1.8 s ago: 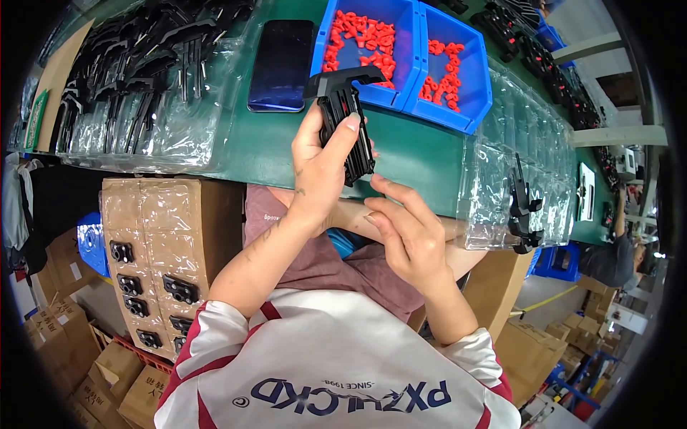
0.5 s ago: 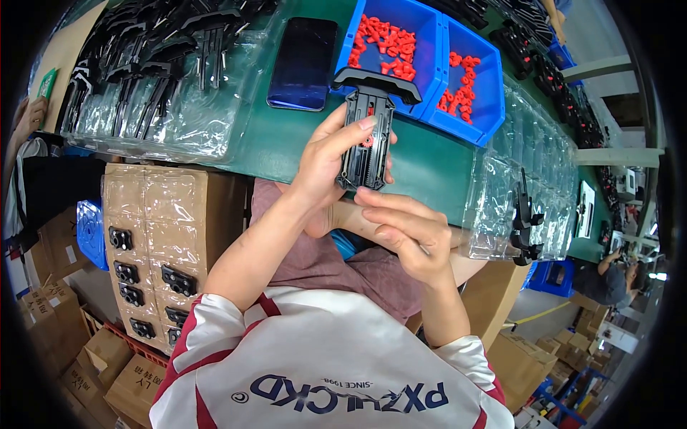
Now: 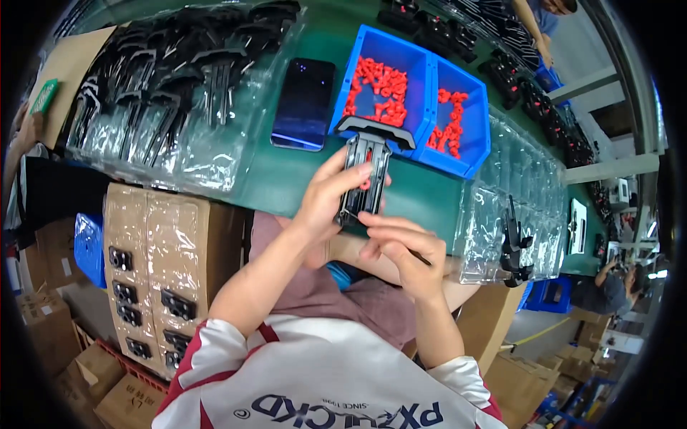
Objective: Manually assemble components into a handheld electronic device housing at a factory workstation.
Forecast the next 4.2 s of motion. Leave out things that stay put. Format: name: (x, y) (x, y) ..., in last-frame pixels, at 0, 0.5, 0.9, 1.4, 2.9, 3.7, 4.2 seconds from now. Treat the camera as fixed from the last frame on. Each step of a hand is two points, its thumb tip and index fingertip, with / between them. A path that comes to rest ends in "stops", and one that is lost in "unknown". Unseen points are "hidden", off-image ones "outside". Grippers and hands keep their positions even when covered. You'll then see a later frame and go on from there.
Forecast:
black phone holder body with top jaw: (365, 174) (369, 176) (371, 168) (369, 165) (425, 218) (408, 216) (398, 198)
thin black pick tool: (395, 241) (422, 244) (521, 256) hidden hidden hidden hidden
black lower clamp jaw: (513, 261) (513, 261) (513, 255) (467, 249) (418, 276) (403, 266) (392, 246)
left hand: (367, 174)/(378, 163) (369, 167)/(381, 147) (372, 185)/(373, 146) (372, 185)/(366, 142) (420, 252)/(426, 190) (410, 208)/(413, 193) (404, 190)/(406, 177)
right hand: (382, 252)/(368, 243) (424, 242)/(411, 223) (519, 261)/(524, 243) (456, 267)/(463, 252) (418, 296)/(436, 283) (475, 314)/(472, 313) (431, 298)/(439, 304)

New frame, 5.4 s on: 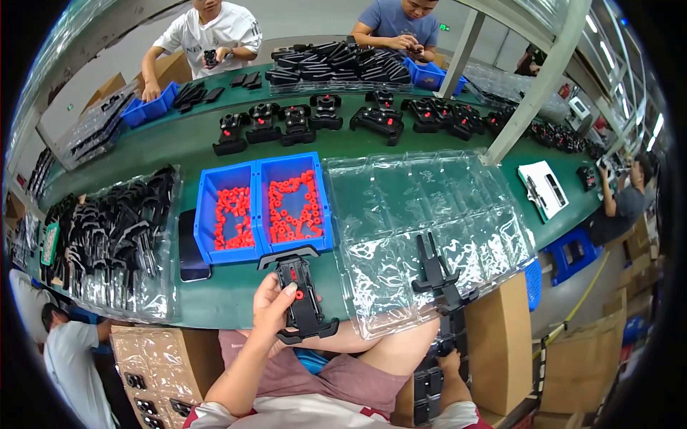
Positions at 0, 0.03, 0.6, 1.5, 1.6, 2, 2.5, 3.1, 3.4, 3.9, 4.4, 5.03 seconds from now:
black phone holder body with top jaw: (298, 294) (299, 294) (303, 295) (260, 338) (264, 339) (277, 344) (296, 326) (295, 323) (278, 335) (267, 321) (317, 138) hidden
black lower clamp jaw: (308, 327) (309, 328) (312, 330) (260, 376) (261, 379) (267, 380) (295, 361) (293, 347) (287, 347) (278, 346) (340, 168) hidden
black cover plate: (443, 344) (444, 344) (472, 342) (270, 350) (272, 350) (283, 353) (295, 330) (294, 335) (285, 333) (271, 330) (320, 141) hidden
left hand: (292, 288)/(294, 272) (292, 288)/(294, 271) (294, 293)/(295, 274) (258, 346)/(252, 324) (261, 348)/(256, 325) (274, 342)/(273, 316) (291, 335)/(288, 305) (284, 334)/(285, 307) (259, 334)/(261, 315) (251, 317)/(257, 299) (257, 315)/(259, 289) (269, 325)/(271, 306)
right hand: (442, 356)/(452, 353) (442, 355)/(452, 353) (472, 347)/(468, 349) (288, 355)/(279, 334) (285, 358)/(272, 337) (292, 361)/(280, 338) (309, 337)/(306, 317) (300, 327)/(310, 306) (287, 352)/(288, 335) (289, 346)/(288, 327) (345, 157)/(346, 148) (242, 221)/(243, 208)

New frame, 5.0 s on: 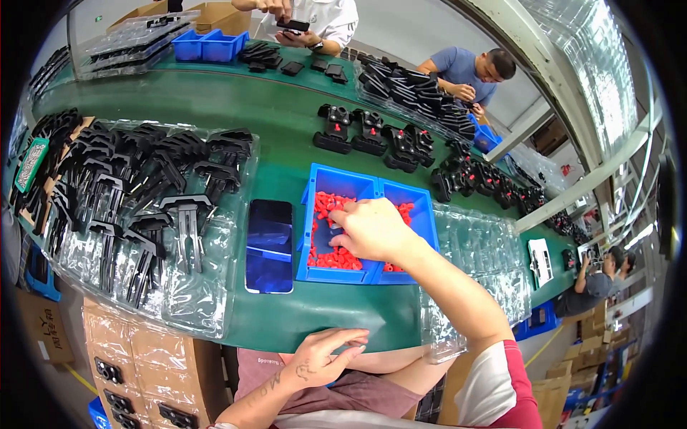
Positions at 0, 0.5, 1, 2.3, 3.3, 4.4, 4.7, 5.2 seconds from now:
black holder base housing: (108, 371) (108, 371) (108, 371) (108, 371) (107, 370) (361, 326) (334, 318) (321, 315)
small red gear: hidden hidden hidden hidden hidden hidden (333, 296) (313, 296)
left hand: (356, 352)/(363, 333) (447, 261)/(452, 326) (448, 300)/(418, 338) (146, 407)/(140, 402) (98, 367)/(97, 359) (346, 319)/(351, 295) (320, 313)/(324, 285) (316, 315)/(313, 277)
right hand: (332, 234)/(334, 220) (324, 235)/(329, 222) (325, 232)/(328, 226) (337, 226)/(335, 219) (312, 235)/(312, 224) (373, 307)/(371, 303) (380, 253)/(380, 252) (385, 215)/(387, 212)

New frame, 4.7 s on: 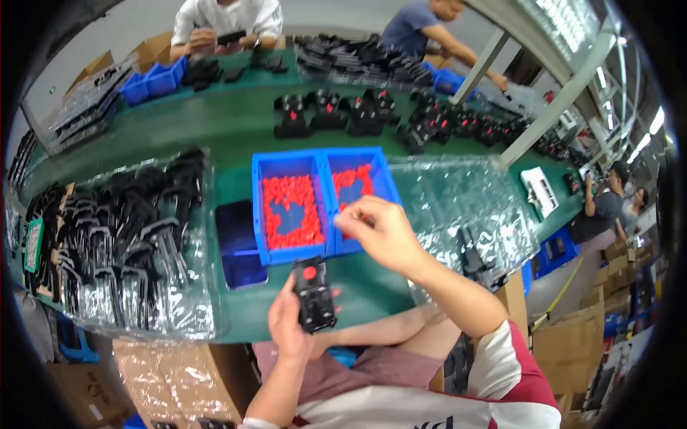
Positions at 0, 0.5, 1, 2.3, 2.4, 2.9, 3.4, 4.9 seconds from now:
thin black pick tool: hidden hidden hidden hidden hidden hidden (414, 300) (384, 328)
black holder base housing: (315, 295) (303, 296) (309, 290) (274, 297) (291, 302) (331, 309) (320, 298) (322, 293)
small red gear: (309, 273) (291, 278) (299, 271) (285, 280) (284, 280) (331, 286) hidden (317, 271)
small red ring gear: hidden hidden hidden hidden (290, 303) (332, 308) (317, 297) (322, 294)
black long-pronged upper clamp jaw: (166, 238) (166, 238) (166, 238) (242, 258) (275, 248) (332, 275) (304, 263) (315, 261)
left hand: (297, 293)/(300, 265) (297, 295)/(289, 259) (294, 287)/(300, 256) (266, 291)/(274, 258) (278, 292)/(289, 263) (330, 296)/(341, 281) (311, 282)/(318, 268) (316, 282)/(325, 266)
right hand: (344, 221)/(345, 221) (353, 183)/(355, 180) (318, 272)/(317, 268) (266, 240)/(271, 225) (300, 246)/(303, 231) (361, 269)/(363, 254) (393, 288)/(379, 301) (374, 332)/(363, 338)

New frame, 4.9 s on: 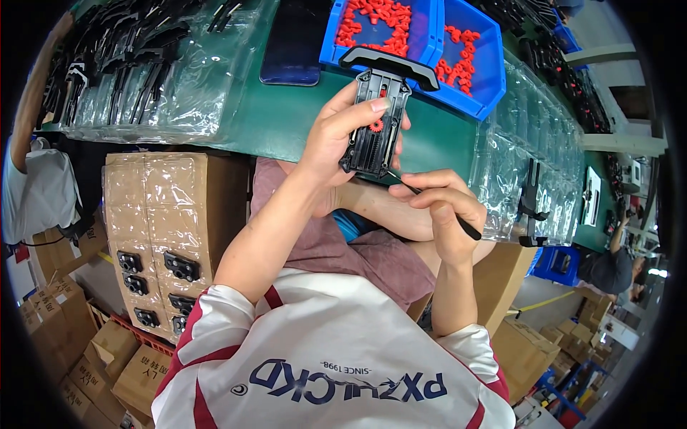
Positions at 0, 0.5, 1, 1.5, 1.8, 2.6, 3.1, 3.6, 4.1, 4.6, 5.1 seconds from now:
thin black pick tool: (435, 204) (437, 197) (435, 193) (439, 200) (421, 193) (406, 214) hidden hidden hidden hidden (436, 265)
black holder base housing: (376, 124) (383, 129) (380, 129) (383, 130) (385, 131) (383, 124) (375, 148) (379, 160) (382, 178) (410, 167) (405, 189)
small red gear: (383, 94) (390, 100) (388, 100) (391, 104) (393, 106) (390, 93) (377, 123) (382, 135) (398, 135) (417, 135) (413, 162)
small red ring gear: (376, 125) (384, 132) (381, 132) (385, 135) (388, 136) (384, 126) (380, 145) (376, 163) (394, 165) (415, 167) (408, 192)
black long-pronged upper clamp jaw: (386, 79) (396, 86) (394, 86) (395, 89) (396, 90) (394, 78) (384, 106) (388, 121) (392, 128) (422, 112) (420, 145)
black lower clamp jaw: (530, 206) (530, 206) (530, 206) (530, 206) (530, 206) (530, 206) (531, 207) (501, 214) (367, 228) (396, 234) (390, 239)
left hand: (377, 104)/(394, 94) (389, 112)/(400, 101) (390, 111)/(400, 99) unknown
right hand: (421, 203)/(402, 204) (430, 188)/(412, 191) (431, 189)/(413, 191) (417, 200)/(403, 194) (403, 180)/(384, 175) (382, 207)/(369, 196) (538, 231)/(542, 215) (502, 234)/(518, 227) (389, 250)/(399, 233) (408, 256)/(427, 240) (397, 270)/(423, 250)

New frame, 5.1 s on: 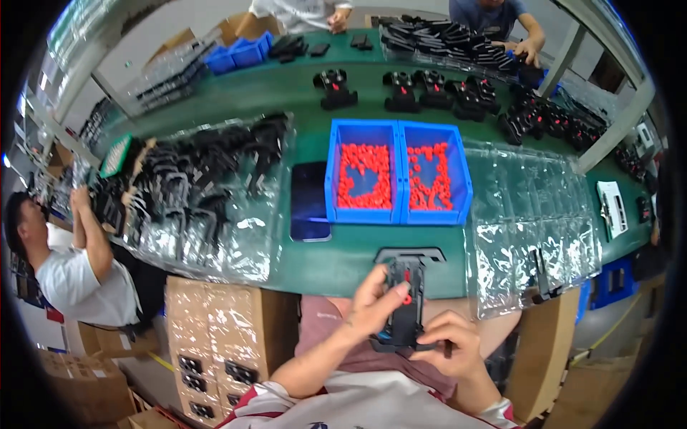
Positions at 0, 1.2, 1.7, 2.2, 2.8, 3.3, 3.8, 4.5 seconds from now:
thin black pick tool: (438, 347) hidden hidden hidden hidden hidden (448, 294) hidden
black holder base housing: (405, 298) (422, 273) (414, 269) (418, 265) (425, 265) (404, 283) (377, 302) (387, 307)
small red gear: (407, 277) (421, 253) (414, 249) (418, 244) (426, 244) (401, 262) (373, 284) hidden
small red ring gear: (407, 299) (422, 275) (414, 271) (418, 266) (426, 266) (405, 285) (377, 305) hidden
black long-pronged upper clamp jaw: (408, 264) (420, 245) (413, 240) (416, 234) (425, 235) (402, 252) (374, 272) (392, 277)
black lower clamp jaw: (401, 336) (436, 301) (430, 299) (434, 295) (432, 297) (409, 319) (380, 340) (385, 343)
black cover plate: hidden hidden hidden hidden hidden (503, 351) (422, 299) (389, 309)
left hand: (403, 288)/(406, 269) (421, 267)/(427, 248) (414, 262)/(420, 244) (417, 255)/(420, 239) (425, 257)/(427, 240) (405, 278)/(403, 257) (369, 299)/(362, 270) (373, 310)/(373, 283)
right hand: (407, 357)/(424, 339) (483, 327)/(492, 325) (497, 320)/(504, 319) (506, 314)/(511, 315) (510, 324)/(511, 321) (505, 352)/(509, 328) (452, 290)/(436, 273) (404, 307)/(402, 289)

